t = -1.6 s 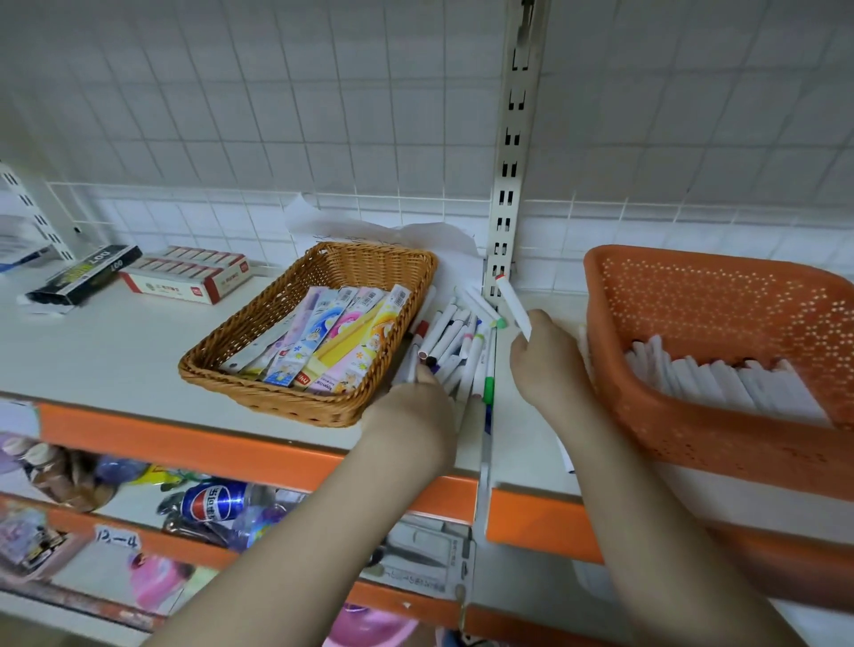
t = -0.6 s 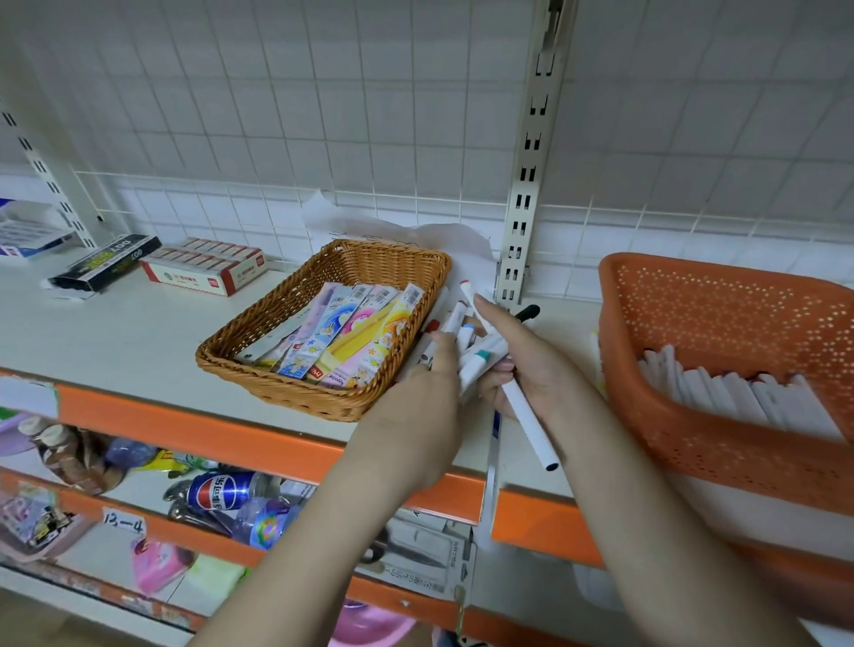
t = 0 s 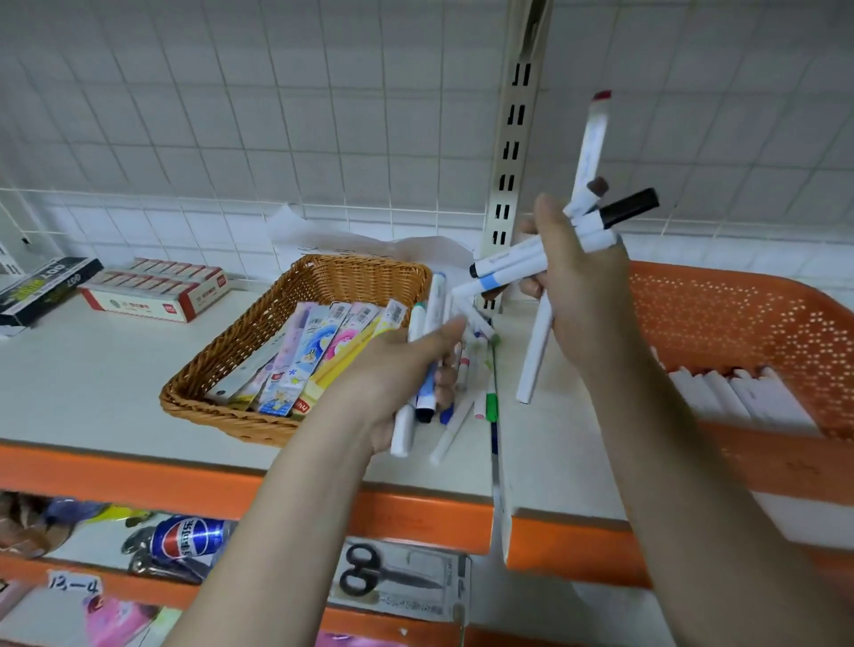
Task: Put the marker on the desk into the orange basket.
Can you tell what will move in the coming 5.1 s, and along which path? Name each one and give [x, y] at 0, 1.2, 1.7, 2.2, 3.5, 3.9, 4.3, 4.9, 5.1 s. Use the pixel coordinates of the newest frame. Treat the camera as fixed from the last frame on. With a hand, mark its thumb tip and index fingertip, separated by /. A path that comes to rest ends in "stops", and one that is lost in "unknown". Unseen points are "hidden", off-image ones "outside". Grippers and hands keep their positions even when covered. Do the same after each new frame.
bunch of white markers with red and brown tips: [566, 247] outside outside [815, 316] [753, 321] [787, 292] outside [843, 353] [806, 361]
bunch of white markers with blue, teal and black tips: [420, 360] [648, 265] [642, 271] [627, 268] [690, 293] [658, 267] [677, 232] [703, 307] [687, 310]
left hand: [470, 322]/[457, 341] [690, 220]/[671, 241] [664, 208]/[640, 256] [663, 232]/[632, 252] [781, 293]/[706, 299] [716, 256]/[685, 264] [734, 237]/[665, 236] [760, 278]/[723, 290] [717, 258]/[712, 285]
right hand: [537, 201]/[528, 227] [744, 271]/[744, 301] [813, 230]/[803, 239] [713, 275]/[703, 303] [763, 315]/[716, 312] [747, 318]/[740, 325] outside/[843, 200] [817, 260]/[786, 268] [778, 268]/[755, 292]

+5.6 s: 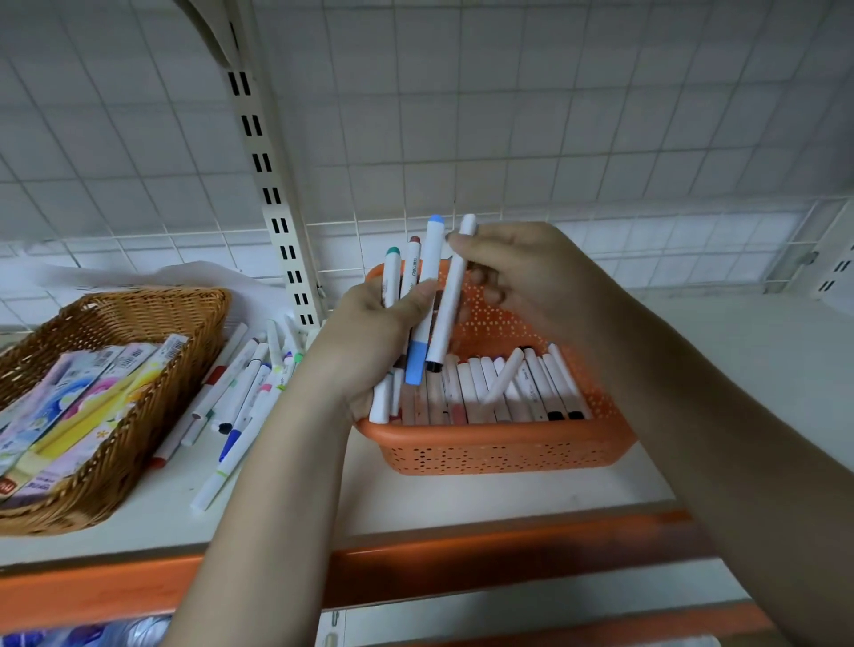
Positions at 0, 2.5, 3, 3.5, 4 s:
bunch of white markers with blue, teal and black tips: [411, 316] [439, 393] hidden hidden hidden
bunch of white markers with yellow, pink and green tips: [280, 350] [280, 350] [280, 350] [279, 355] [277, 314]
bunch of white markers with blue, red and lime tips: [237, 411] [237, 411] [237, 411] [194, 392] [182, 402]
left hand: [433, 280]/[450, 298] [425, 330]/[440, 311] [266, 393]/[227, 372] [239, 418]/[205, 393] [197, 448]/[193, 393]
right hand: [450, 245]/[445, 255] [483, 315]/[467, 332] [268, 301]/[279, 320] [269, 338]/[276, 335] [289, 327]/[282, 328]

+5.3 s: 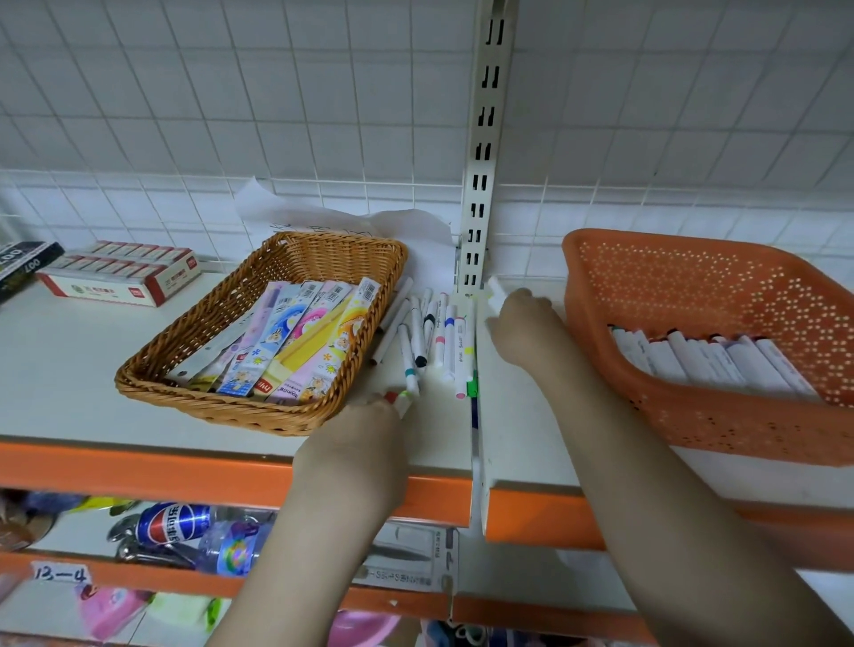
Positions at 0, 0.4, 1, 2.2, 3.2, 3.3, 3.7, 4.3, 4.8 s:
bunch of white markers with yellow, pink and green tips: [498, 296] [457, 299] [437, 311] [573, 224] [703, 219] [743, 216] outside [797, 268] [772, 196]
bunch of white markers with blue, red and lime tips: hidden hidden [382, 366] [419, 340] [521, 241] [562, 234] [707, 197] [662, 225] [697, 242]
right hand: [494, 320]/[516, 305] [464, 322]/[474, 326] [429, 348]/[437, 315] [546, 230]/[543, 239] [660, 196]/[658, 219] [692, 189]/[688, 215] [849, 243]/[791, 270] [775, 313]/[786, 313] [711, 223]/[710, 230]

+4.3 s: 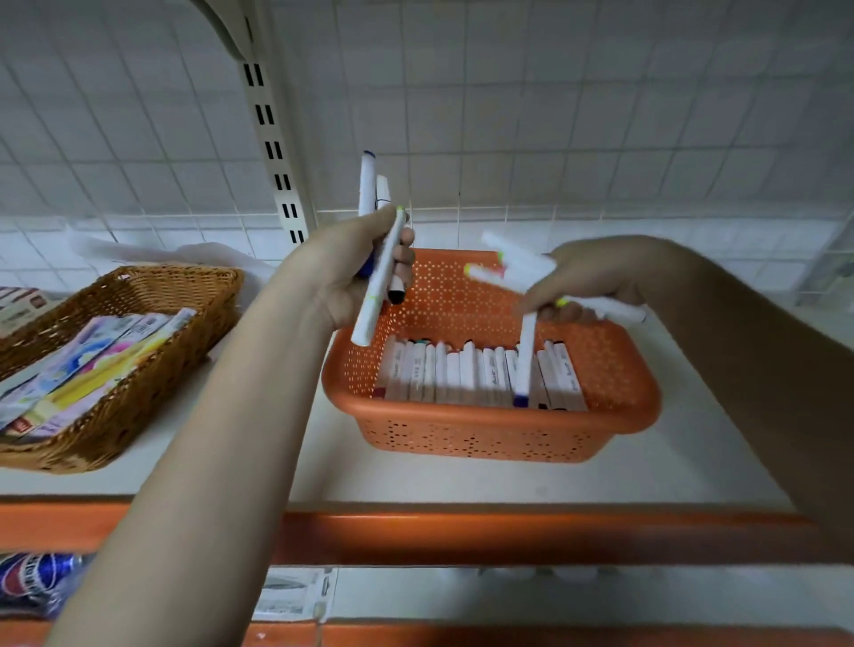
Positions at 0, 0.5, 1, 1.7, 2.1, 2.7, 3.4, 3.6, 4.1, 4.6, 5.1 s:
bunch of white markers with yellow, pink and green tips: [540, 277] [473, 216] [564, 258] [484, 247] [517, 254] [538, 257] [584, 242] [570, 249] [599, 243] [531, 273] [550, 314]
bunch of white markers with blue, red and lime tips: [379, 247] [414, 261] [424, 262] [355, 220] [373, 248] [412, 344] [435, 367] hidden hidden hidden hidden
left hand: [398, 206]/[409, 223] [441, 242]/[454, 251] [453, 251]/[460, 266] [372, 218]/[396, 243] [391, 273]/[371, 209] [464, 310]/[417, 318] [464, 323]/[446, 324] [534, 264]/[527, 267] [493, 277]/[488, 247] [495, 310]/[474, 315] [484, 355]/[456, 317]
right hand: [523, 321]/[534, 319] [417, 243]/[434, 248] [523, 289]/[544, 295] [444, 299]/[450, 277] [472, 228]/[470, 247] [496, 230]/[484, 258] [539, 221]/[527, 239] [523, 228]/[510, 249] [573, 196]/[542, 233] [507, 254]/[495, 272] [538, 293]/[544, 310]

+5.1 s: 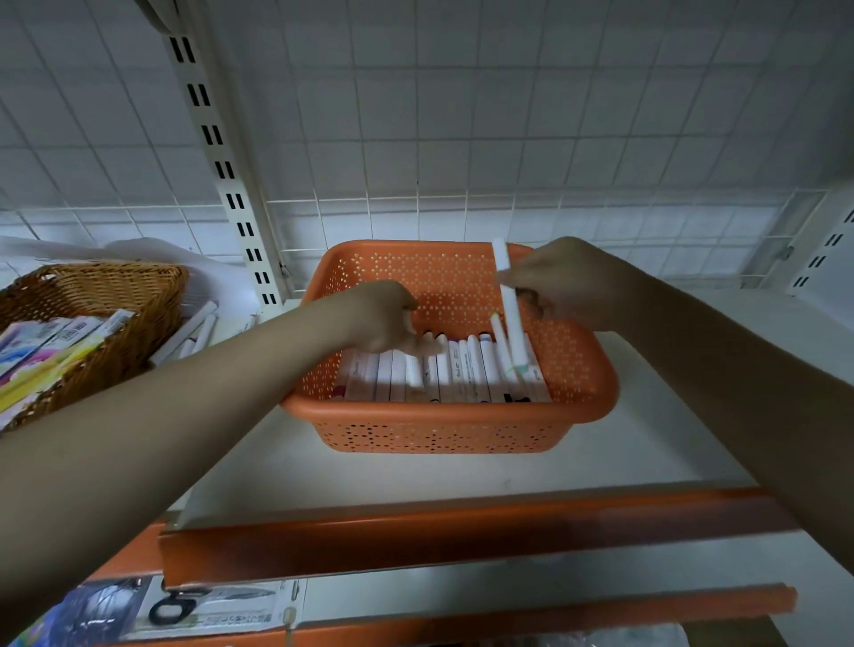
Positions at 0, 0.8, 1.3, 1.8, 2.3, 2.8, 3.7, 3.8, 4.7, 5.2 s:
bunch of white markers with yellow, pink and green tips: [511, 304] [411, 373] hidden hidden hidden hidden hidden hidden hidden hidden
bunch of white markers with mint and pink tips: hidden hidden [207, 368] [231, 371] [239, 357] [218, 285] [248, 294] [246, 296] [522, 212] [476, 267]
bunch of white markers with teal and purple tips: hidden hidden [154, 372] [112, 402] [101, 410] [157, 366] [200, 369] [202, 366] [329, 256] [341, 253]
white marker with green cap: hidden [225, 396] [225, 396] [225, 396] [225, 396] [225, 396] [204, 398] [203, 403] [444, 267] [424, 363]
left hand: [446, 349]/[417, 311] [248, 294]/[244, 277] [181, 411]/[176, 403] [109, 456]/[104, 391] [86, 472]/[89, 395] [206, 349]/[179, 318] [252, 366]/[222, 386] [249, 364]/[243, 372] [358, 227]/[370, 188] [361, 203]/[365, 230]
right hand: [499, 284]/[505, 301] [399, 327]/[438, 340] [155, 296]/[201, 321] [207, 337]/[228, 344] [208, 337]/[228, 319] [189, 252]/[208, 247] [215, 259]/[241, 258] [216, 263]/[238, 260] [457, 173]/[465, 188] [399, 231]/[409, 245]

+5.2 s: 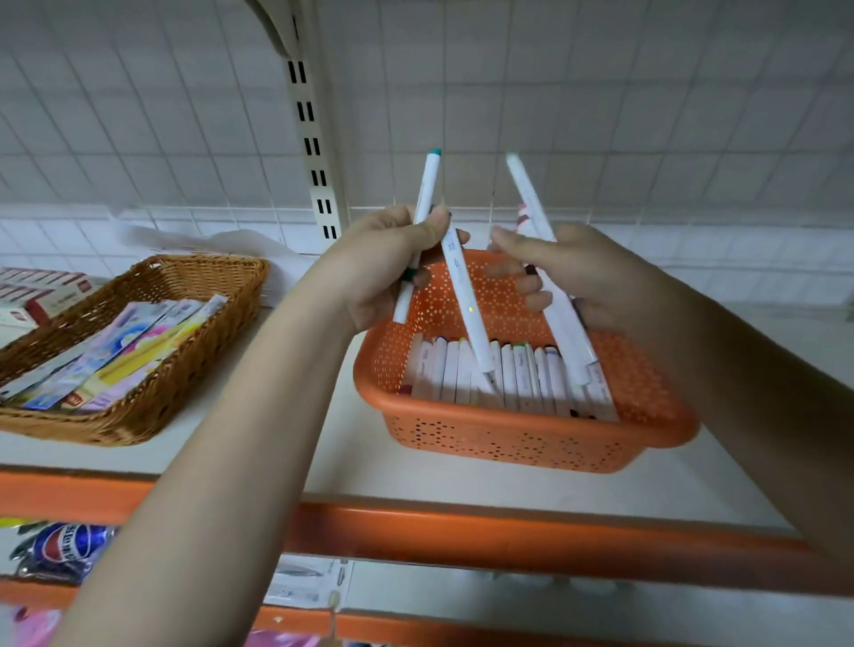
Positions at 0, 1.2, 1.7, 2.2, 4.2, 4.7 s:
bunch of white markers with mint and pink tips: [554, 280] [599, 296] [604, 243] [590, 267] [559, 388] [559, 388]
bunch of white markers with teal and purple tips: [434, 260] [481, 371] hidden hidden hidden hidden
left hand: [448, 214]/[453, 239] [535, 289]/[503, 294] [510, 341]/[518, 323] [449, 318]/[494, 333] unknown
right hand: [481, 241]/[487, 254] [557, 252]/[559, 276] [590, 183]/[550, 219] [553, 228]/[540, 259] [502, 330]/[512, 293] unknown

